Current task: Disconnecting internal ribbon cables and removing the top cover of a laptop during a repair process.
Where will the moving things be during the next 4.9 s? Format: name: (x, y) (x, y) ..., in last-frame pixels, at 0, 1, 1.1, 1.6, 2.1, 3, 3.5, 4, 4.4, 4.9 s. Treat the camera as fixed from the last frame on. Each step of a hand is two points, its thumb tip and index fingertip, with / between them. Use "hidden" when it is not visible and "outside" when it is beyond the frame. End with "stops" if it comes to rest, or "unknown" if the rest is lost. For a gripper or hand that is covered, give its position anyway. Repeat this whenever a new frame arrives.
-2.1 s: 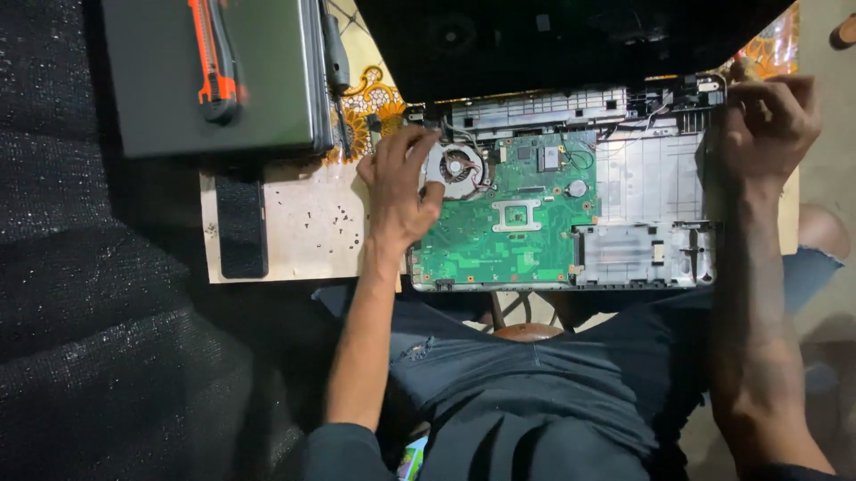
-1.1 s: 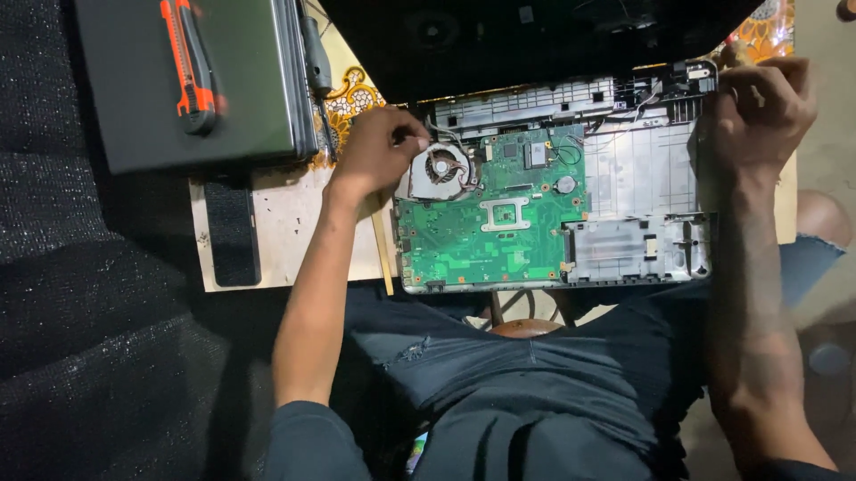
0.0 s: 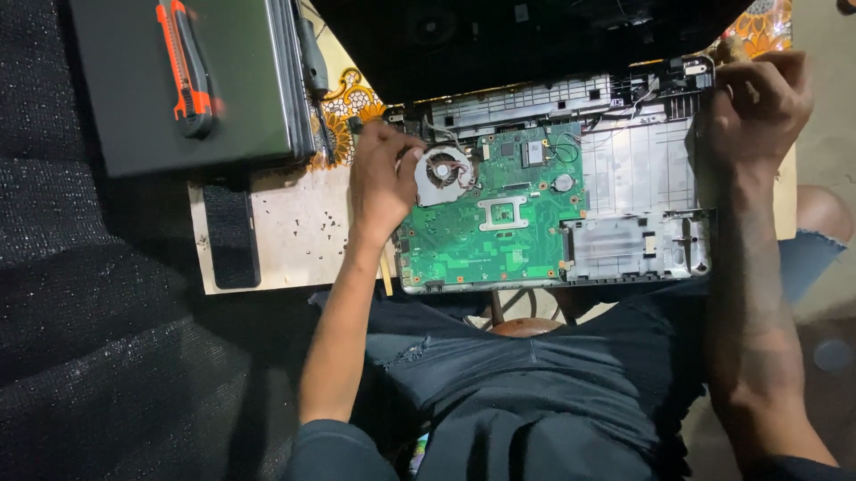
left hand: (415, 152)/(420, 149) (455, 210)/(434, 148) (455, 207)/(433, 148) (455, 206)/(436, 147) (457, 203)/(434, 148) (454, 200)/(448, 181) (454, 200)/(448, 187) (453, 200)/(448, 185) (453, 200)/(450, 183) (459, 202)/(455, 183)

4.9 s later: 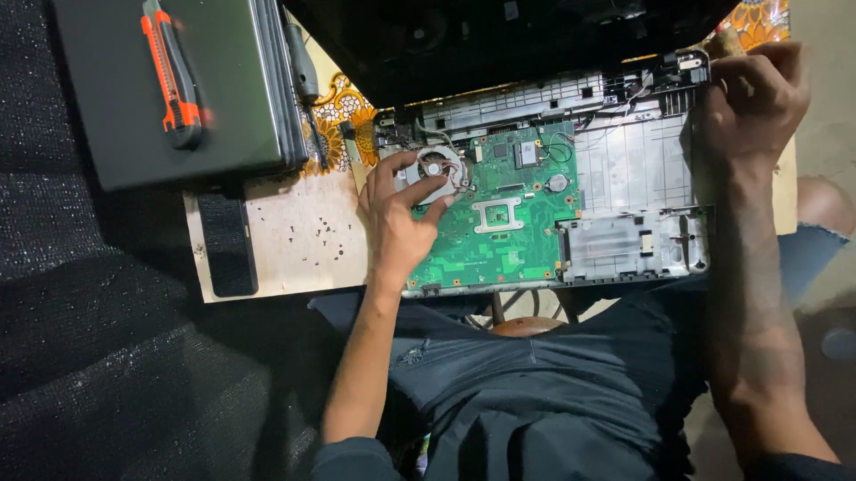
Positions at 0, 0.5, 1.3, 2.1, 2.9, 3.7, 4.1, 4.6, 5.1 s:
left hand: (450, 202)/(446, 184) (444, 200)/(445, 184) (447, 206)/(443, 168) (456, 215)/(446, 166) (366, 195)/(355, 169) (335, 279)/(331, 265) (303, 218)/(297, 201) outside outside
right hand: (715, 76)/(711, 77) (717, 70)/(714, 74) (758, 77)/(755, 65) (755, 74)/(754, 64) (758, 73)/(758, 61) (743, 69)/(739, 55) (712, 86)/(746, 55) (733, 95)/(735, 88) (700, 100)/(706, 94)

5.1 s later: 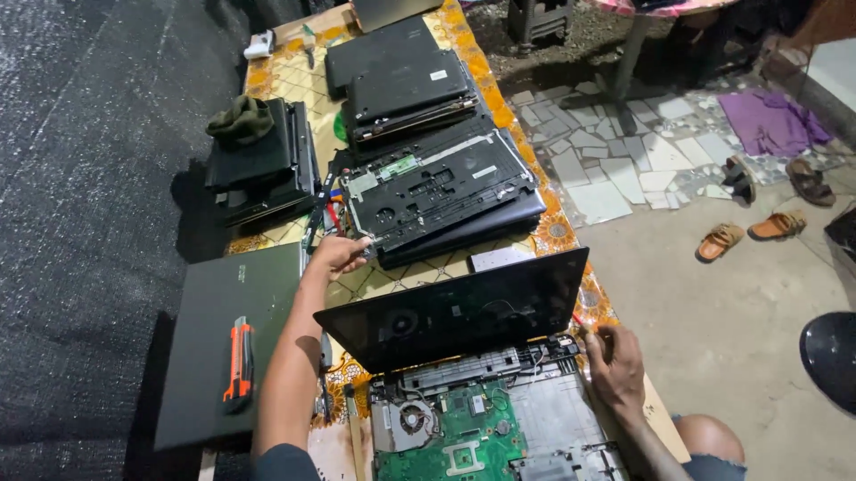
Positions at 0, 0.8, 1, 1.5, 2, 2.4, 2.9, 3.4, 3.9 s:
black laptop top cover (palm rest): (436, 188) (426, 178) (409, 165) (321, 170) (338, 361) (382, 366) (781, 404) (734, 455) (479, 443)
left hand: (365, 242)/(363, 255) (338, 209)/(336, 215) (327, 184)/(324, 189) (225, 239)/(234, 227) outside outside/(248, 464) outside outside outside
right hand: (591, 338)/(598, 333) (586, 340)/(592, 337) (584, 338)/(593, 336) (595, 333)/(605, 326) (645, 358)/(664, 336) outside unknown

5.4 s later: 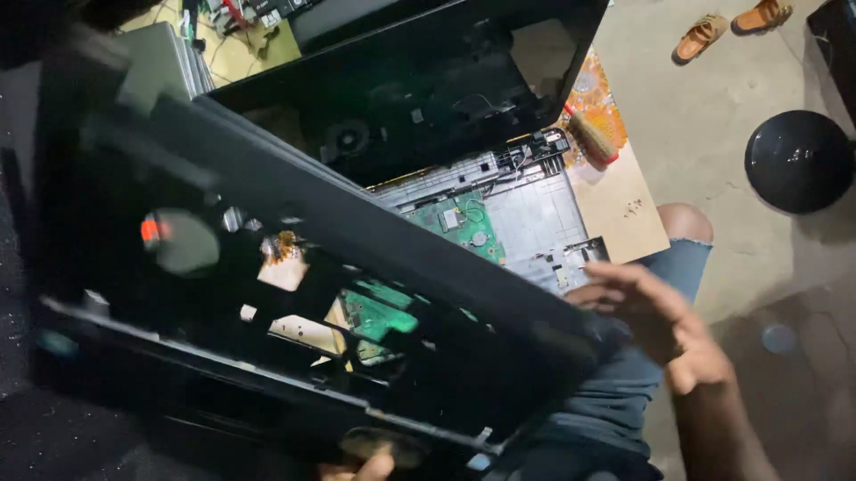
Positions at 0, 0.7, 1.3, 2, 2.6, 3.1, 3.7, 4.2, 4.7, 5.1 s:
black laptop top cover (palm rest): hidden (474, 278) (470, 267) (462, 268) (468, 263) (475, 260) (479, 256) (467, 258) (456, 256) (450, 255)
right hand: (681, 377)/(594, 271) (622, 286)/(625, 241) (581, 255)/(604, 219) (580, 254)/(607, 215) (586, 249)/(604, 215) (605, 242)/(607, 212) (605, 237)/(606, 211) (593, 238)/(595, 212) (606, 302)/(604, 269) (599, 299)/(610, 263)

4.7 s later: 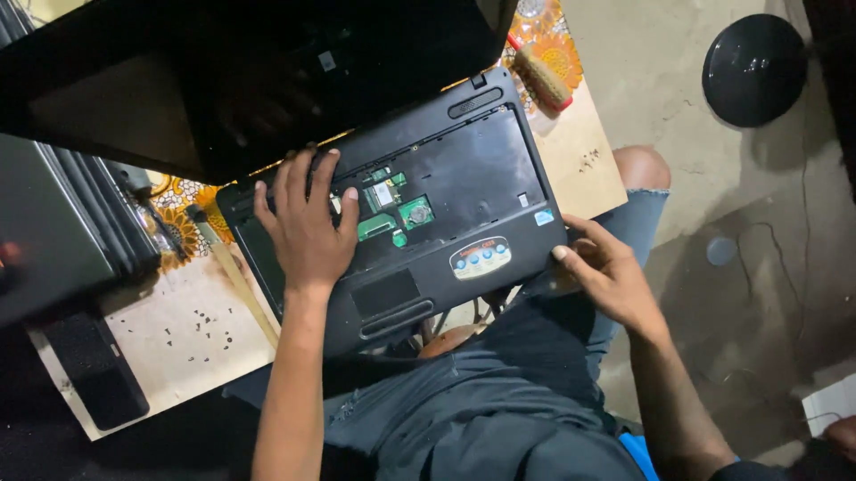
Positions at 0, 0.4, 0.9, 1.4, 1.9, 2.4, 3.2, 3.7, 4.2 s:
open laptop with exposed motherboard: (368, 147) (368, 147) (373, 162) (373, 164) (370, 173) (357, 178) (389, 150) (372, 147) (375, 150)
left hand: (355, 190)/(338, 153) (326, 238)/(308, 209) (323, 355)/(291, 333) (318, 364)/(289, 339) (314, 372)/(273, 351) (269, 359)/(231, 351) (286, 383)/(270, 340) (295, 345)/(274, 321) (304, 346)/(278, 325)
right hand: (562, 251)/(558, 216) (555, 248)/(563, 209) (557, 249)/(558, 208) (566, 250)/(567, 208) (596, 242)/(588, 210) (594, 262)/(613, 200) (602, 271)/(598, 220) (570, 214)/(557, 197) (562, 205)/(565, 180)

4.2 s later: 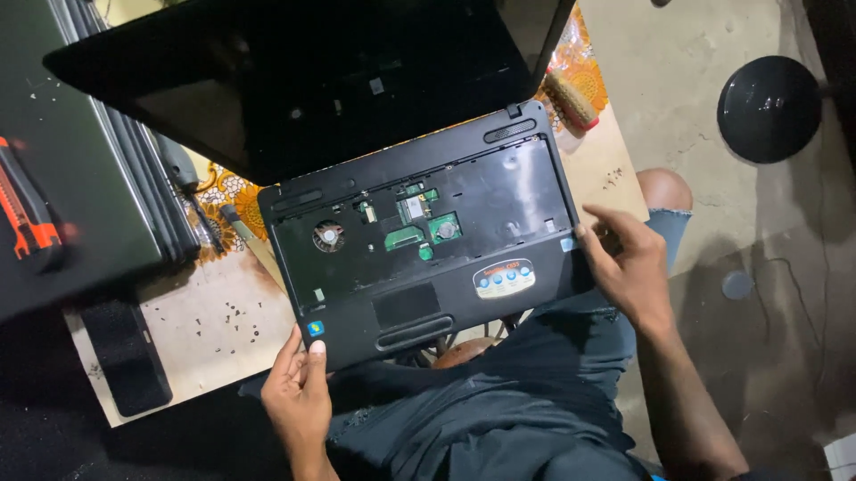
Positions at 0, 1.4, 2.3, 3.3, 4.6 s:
left hand: (320, 354)/(296, 331) (296, 310)/(284, 291) (283, 213)/(269, 198) (398, 214)/(378, 179) (408, 232)/(390, 195)
right hand: (581, 230)/(585, 206) (554, 167)/(548, 123) (532, 139)/(534, 97) (467, 183)/(444, 153) (466, 273)/(455, 236)

